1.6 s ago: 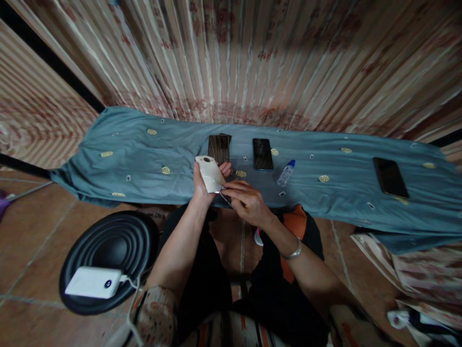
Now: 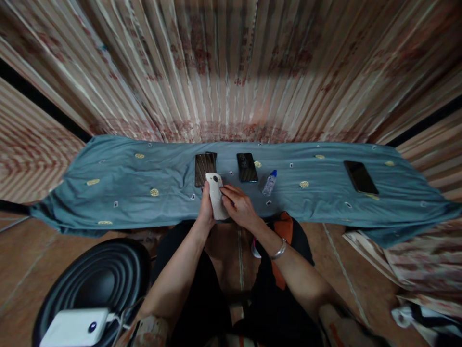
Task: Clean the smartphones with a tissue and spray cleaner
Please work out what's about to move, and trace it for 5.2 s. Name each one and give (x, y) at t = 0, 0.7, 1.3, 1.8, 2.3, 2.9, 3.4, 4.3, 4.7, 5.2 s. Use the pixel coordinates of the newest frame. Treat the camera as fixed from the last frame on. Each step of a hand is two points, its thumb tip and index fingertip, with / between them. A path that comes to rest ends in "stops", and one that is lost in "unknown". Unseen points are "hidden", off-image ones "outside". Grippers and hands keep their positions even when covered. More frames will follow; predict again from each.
white smartphone: (216, 196) (220, 192) (236, 185) (246, 173) (247, 169) (247, 167) stops
white tissue: hidden hidden (239, 208) (245, 194) (247, 189) (246, 189) (248, 189) (247, 182) (241, 184) (232, 190)
left hand: (208, 179)/(222, 182) (214, 176)/(230, 183) (228, 174)/(234, 175) (241, 181)/(239, 178) (245, 176)/(242, 175) (245, 176)/(239, 172) (243, 179)/(243, 173) (242, 177)/(240, 177) (244, 195)/(238, 185) (228, 184)/(227, 191)
right hand: (223, 198)/(216, 190) (218, 216)/(220, 191) (240, 199)/(236, 197) (253, 182)/(253, 186) (253, 175)/(253, 180) (253, 181)/(254, 176) (253, 181)/(252, 176) (252, 182)/(253, 173) (244, 181)/(244, 173) (232, 189)/(232, 186)

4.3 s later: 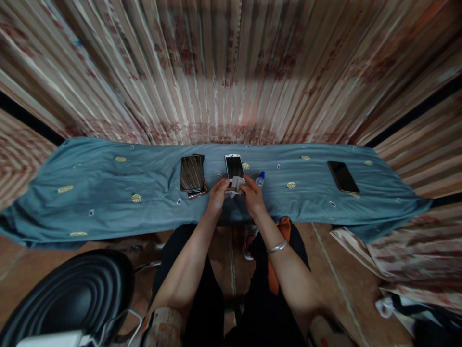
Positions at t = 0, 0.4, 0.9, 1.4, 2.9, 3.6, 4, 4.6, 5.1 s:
white tissue: (235, 185) (228, 187) (219, 194) (214, 199) (220, 200) (223, 198) (226, 196) (225, 196) (228, 195)
left hand: (230, 180)/(228, 180) (231, 199)/(225, 188) (214, 188)/(213, 195) (213, 187)/(212, 191) (212, 190)/(208, 192) (214, 191)/(213, 187) (218, 192)/(213, 186) (208, 183)/(219, 191) (219, 191)/(224, 194)
right hand: (240, 185)/(240, 176) (232, 184)/(231, 175) (219, 193)/(219, 189) (219, 190)/(217, 190) (223, 196)/(223, 200) (224, 192)/(221, 193) (227, 188)/(223, 189) (236, 191)/(224, 184) (237, 191)/(225, 179)

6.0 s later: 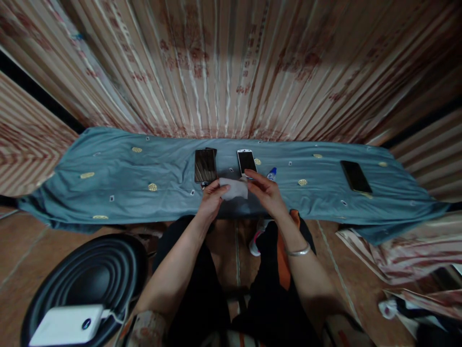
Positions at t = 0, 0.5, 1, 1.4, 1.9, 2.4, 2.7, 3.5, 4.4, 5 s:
white tissue: (234, 189) (234, 185) (239, 194) (236, 198) (236, 191) (236, 184) (233, 181) (232, 178) stops
small spray bottle with blue cap: (271, 174) (271, 174) (271, 174) (271, 174) (273, 174) (260, 183) (252, 184) (248, 192) stops
left hand: (232, 187)/(229, 183) (231, 186)/(227, 184) (233, 184)/(228, 179) (242, 193)/(237, 193) (237, 186)/(232, 187) (234, 183)/(231, 179) (237, 179)/(233, 177) (232, 174)/(234, 178) (229, 174)/(232, 175) (228, 174)/(231, 176)
right hand: (246, 185)/(242, 173) (243, 188)/(241, 186) (247, 183)/(241, 182) (256, 177)/(254, 173) (268, 179)/(275, 169) (263, 183)/(257, 178) (246, 190)/(246, 183) (242, 181)/(238, 189) (241, 185)/(238, 173) (240, 184)/(237, 173)

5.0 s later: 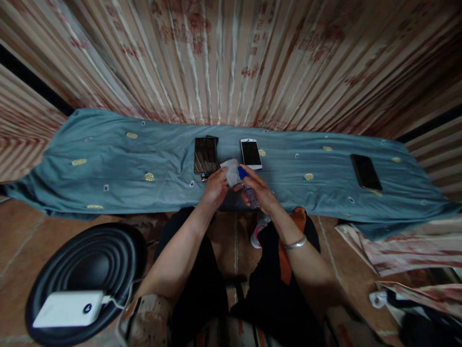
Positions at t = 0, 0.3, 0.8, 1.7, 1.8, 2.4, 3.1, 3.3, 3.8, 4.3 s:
white tissue: (231, 172) (233, 174) (233, 177) (240, 175) (240, 173) (234, 175) (231, 175) (238, 174) (254, 175) (257, 172)
small spray bottle with blue cap: (248, 187) (264, 181) (276, 174) stops
black smartphone: (205, 155) (205, 155) (205, 155) (205, 155) (205, 155) (206, 154) (206, 156) (221, 164) (238, 168) (238, 174)
left hand: (230, 166)/(233, 168) (227, 166)/(230, 165) (227, 170)/(230, 170) (229, 170)/(226, 164) (225, 169)/(219, 159) (219, 171)/(192, 149) (217, 172)/(192, 151) (227, 183)/(207, 157) (227, 168)/(223, 161) (228, 170)/(236, 170)
right hand: (242, 177)/(240, 164) (260, 175)/(265, 158) (274, 178)/(282, 166) (241, 169)/(240, 170) (243, 167)/(242, 168) (237, 168)/(237, 167) (235, 166)/(234, 167) (237, 163)/(237, 166) (245, 166)/(248, 169) (258, 164)/(259, 177)

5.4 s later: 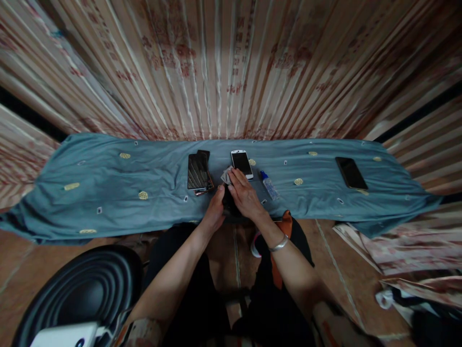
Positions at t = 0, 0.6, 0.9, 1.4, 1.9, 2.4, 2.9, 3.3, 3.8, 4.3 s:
white tissue: (226, 175) (225, 178) (229, 175) (225, 181) (225, 179) (224, 181) (225, 180) (233, 176) (224, 185) (223, 186)
black smartphone: (229, 196) (229, 198) (228, 196) (222, 187) (224, 196) (224, 197) (225, 197) (226, 189) (218, 182) (219, 180)
left hand: (225, 185)/(233, 180) (223, 183)/(233, 181) (224, 183)/(234, 179) (213, 179)/(225, 174) (217, 180)/(228, 175) (216, 181)/(228, 175) (217, 181)/(229, 175) (214, 179)/(231, 176) (204, 176)/(221, 172) (205, 175)/(220, 170)
right hand: (229, 187)/(226, 171) (229, 188)/(224, 172) (231, 185)/(230, 169) (226, 192)/(225, 176) (226, 191)/(222, 175) (225, 193)/(223, 175) (225, 192)/(224, 173) (230, 186)/(233, 168) (222, 197)/(223, 178) (221, 198)/(221, 178)

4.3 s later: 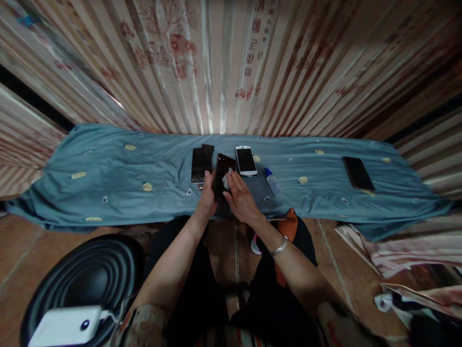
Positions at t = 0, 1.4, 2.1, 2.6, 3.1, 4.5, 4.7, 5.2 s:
white tissue: (226, 180) (217, 185) (217, 185) (222, 181) (227, 177) stops
black smartphone: (222, 174) (227, 169) (227, 169) (232, 169) (227, 193) (224, 179) stops
left hand: (209, 169)/(224, 164) (209, 170)/(225, 167) (207, 169)/(224, 167) (213, 173)/(230, 169) (221, 175)/(233, 171) (211, 170)/(229, 166) stops
right hand: (224, 192)/(224, 173) (217, 200)/(214, 179) (216, 202)/(212, 180) (222, 193)/(220, 174) (227, 188)/(226, 169) stops

